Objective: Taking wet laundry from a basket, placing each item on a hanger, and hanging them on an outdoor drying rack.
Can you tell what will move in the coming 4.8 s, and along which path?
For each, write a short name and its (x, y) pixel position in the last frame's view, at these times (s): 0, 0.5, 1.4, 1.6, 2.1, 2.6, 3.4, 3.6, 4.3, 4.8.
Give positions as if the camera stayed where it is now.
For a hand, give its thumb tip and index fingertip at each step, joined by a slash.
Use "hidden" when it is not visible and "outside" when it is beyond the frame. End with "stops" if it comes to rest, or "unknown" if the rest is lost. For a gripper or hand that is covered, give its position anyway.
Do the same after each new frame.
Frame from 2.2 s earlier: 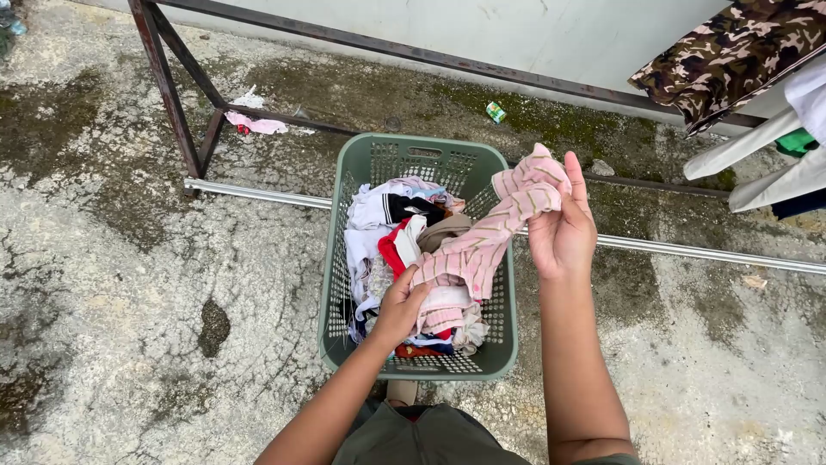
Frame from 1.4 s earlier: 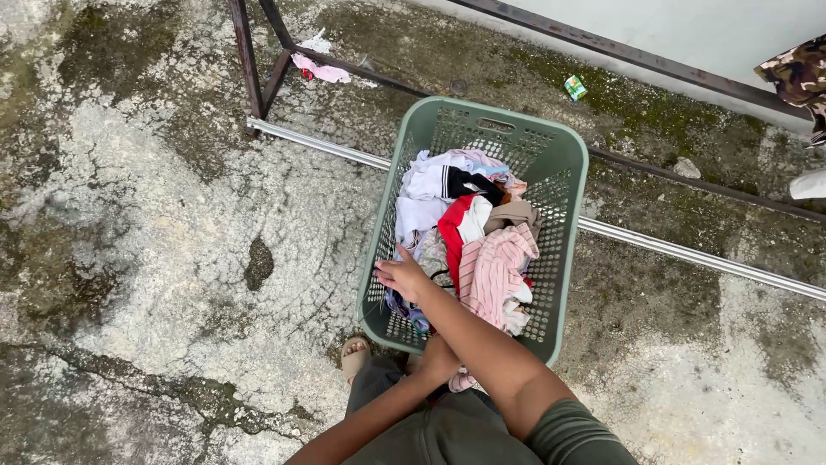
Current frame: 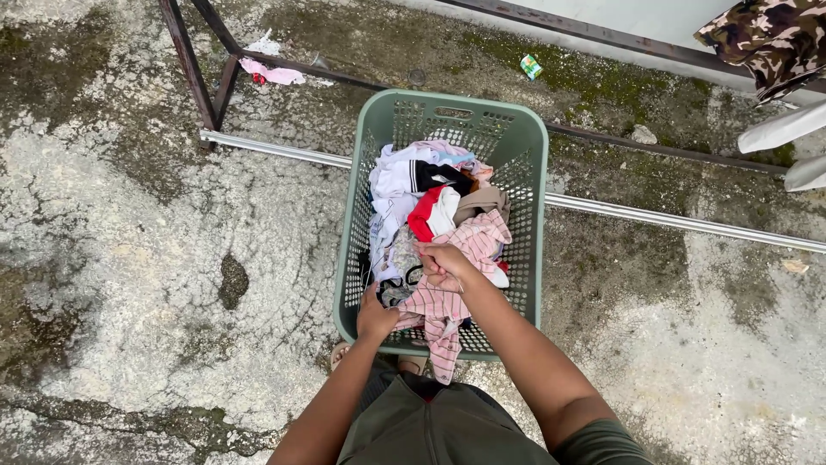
pink striped shirt: (454, 282) (451, 281) (442, 284) (438, 276) (439, 275) (442, 268) (450, 260) (445, 275) (432, 271) (426, 267)
thin wire hanger: (407, 269) (423, 263) (457, 263) (461, 263) (445, 211) (503, 176) (524, 234) (528, 245) (488, 250) (481, 247)
left hand: (394, 310)/(376, 284) (393, 309)/(383, 281) (397, 305)/(398, 296) (396, 294)/(392, 290) (421, 263)/(427, 266) (371, 258)/(372, 245) (331, 131)/(380, 123) (385, 218)/(375, 212) (385, 265)/(377, 261) (370, 256)/(359, 249)
right hand: (422, 249)/(413, 243) (422, 245)/(417, 237) (439, 242)/(428, 236) (473, 272)/(465, 255) (465, 255)/(456, 238) (536, 228)/(524, 244) (561, 238)/(548, 253) (547, 245)/(537, 258) (494, 272)/(491, 290) (469, 261)/(462, 272)

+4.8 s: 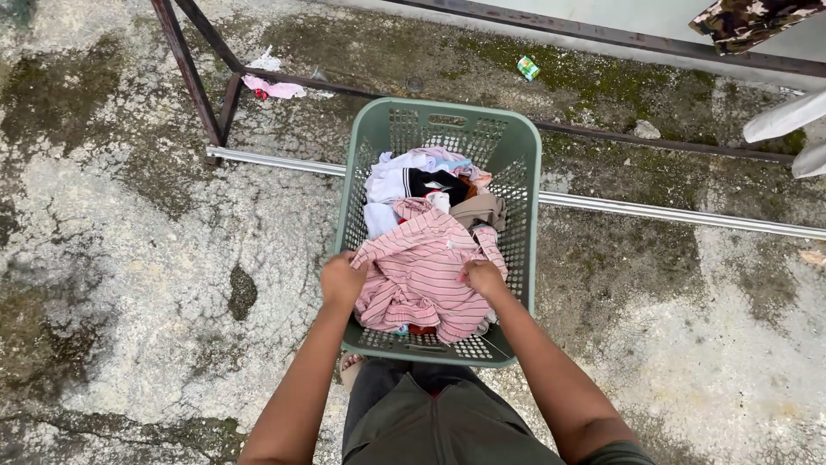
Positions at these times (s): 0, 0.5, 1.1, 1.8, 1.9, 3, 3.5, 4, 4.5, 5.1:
left hand: (367, 265)/(355, 258) (412, 301)/(410, 288) (461, 309)/(490, 283) (451, 298)/(464, 273) (444, 307)/(449, 278) (420, 291)/(420, 284) (419, 296)/(421, 288) (423, 297)/(425, 290) (422, 300)/(420, 294) (418, 304)/(394, 298)
right hand: (466, 266)/(460, 278) (479, 245)/(478, 238) (535, 264)/(522, 260) (460, 328)/(454, 325) (439, 334)/(434, 324) (432, 294)/(429, 288) (429, 294)/(431, 289) (430, 293)/(431, 284) (429, 296)/(431, 290) (446, 255)/(444, 243)

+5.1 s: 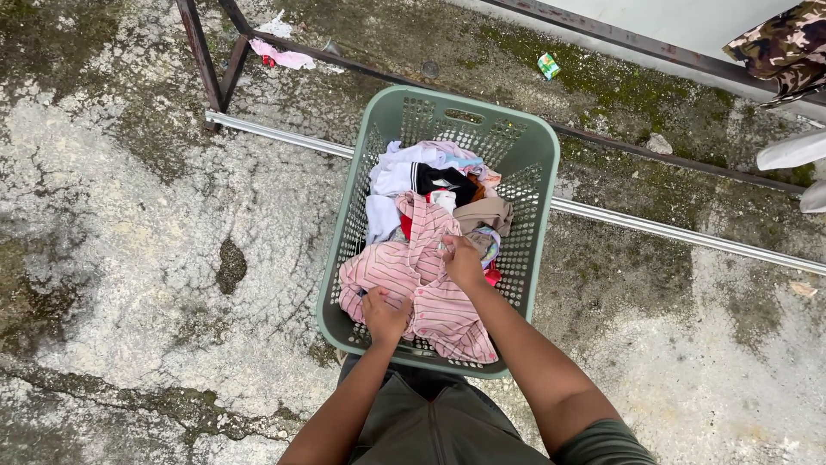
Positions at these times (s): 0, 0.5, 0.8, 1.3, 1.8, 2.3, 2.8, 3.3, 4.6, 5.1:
pink striped shirt: (418, 278) (418, 285) (435, 264) (456, 237) (433, 284) (423, 285) (418, 276) (403, 251) (417, 278) (422, 277)
thin wire hanger: hidden hidden (492, 218) (592, 226) (490, 239) (468, 234) (466, 222) (444, 189) (434, 225) (442, 213)
left hand: (410, 301)/(386, 293) (391, 298)/(364, 285) (379, 281)/(351, 253) (348, 202)/(354, 204) (343, 236)/(332, 210) (413, 232)/(415, 220) (368, 245)/(374, 219) (319, 215)/(333, 202) (439, 194)/(419, 212) (455, 183)/(429, 196)
right hand: (444, 254)/(443, 241) (433, 249)/(436, 258) (494, 210)/(493, 223) (590, 205)/(573, 227) (502, 230)/(498, 248) (465, 236)/(469, 248) (454, 214)/(452, 225) (528, 269)/(535, 253) (497, 244)/(494, 241) (502, 240)/(497, 239)

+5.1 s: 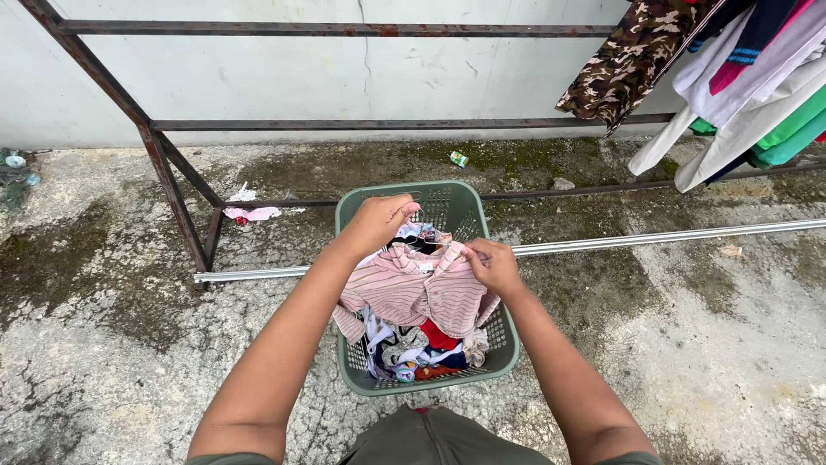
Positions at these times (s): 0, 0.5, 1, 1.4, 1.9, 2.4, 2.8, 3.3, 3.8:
pink striped shirt: (418, 287) (431, 249) (424, 232) (413, 268) (409, 262) (412, 269) (406, 273) (420, 278) (489, 240)
thin wire hanger: (416, 238) (440, 186) (443, 167) (437, 186) (423, 207) (445, 189) (442, 191) (461, 197) (562, 154)
left hand: (415, 205)/(403, 223) (372, 217)/(377, 210) (373, 260)/(367, 251) (342, 256)/(346, 256) (361, 301)/(344, 278) (356, 307)/(346, 281) (350, 322)/(346, 299) (360, 337)/(365, 319) (407, 295)/(405, 283)
right hand: (463, 249)/(460, 250) (483, 199)/(481, 202) (491, 178)/(486, 184) (479, 201)/(476, 207) (465, 216)/(461, 221) (486, 205)/(481, 208) (482, 213)/(477, 217) (502, 221)/(497, 216) (608, 192)/(605, 186)

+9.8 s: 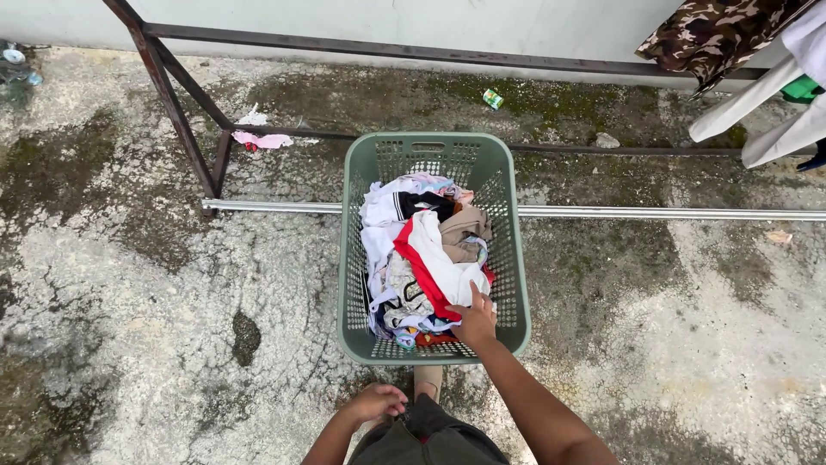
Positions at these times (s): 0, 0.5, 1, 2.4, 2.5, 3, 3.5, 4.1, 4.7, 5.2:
red and white garment: (440, 265) (445, 264) (458, 259) (431, 173) stops
small light blue garment: hidden hidden hidden (475, 318) (471, 317) (439, 282) (428, 203) (428, 203) (428, 203) hidden
plain white garment: hidden hidden hidden hidden hidden hidden (455, 265) (464, 290) (590, 232) (466, 249)
left hand: (399, 395)/(404, 400) (380, 320)/(379, 315) (384, 322)/(377, 320) (357, 308)/(353, 308) (358, 307)/(355, 307) (357, 307)/(353, 307) (358, 307)/(354, 308) (356, 307)/(352, 306) (357, 309)/(360, 310) (389, 314)/(387, 303)
right hand: (454, 328)/(448, 311) (488, 290)/(489, 284) (441, 307)/(480, 279) (429, 322)/(449, 324) (415, 318)/(451, 320) (453, 280)/(455, 285) (453, 289)/(471, 293) (487, 252)/(464, 268) (683, 179)/(622, 194) (504, 193)/(490, 186)

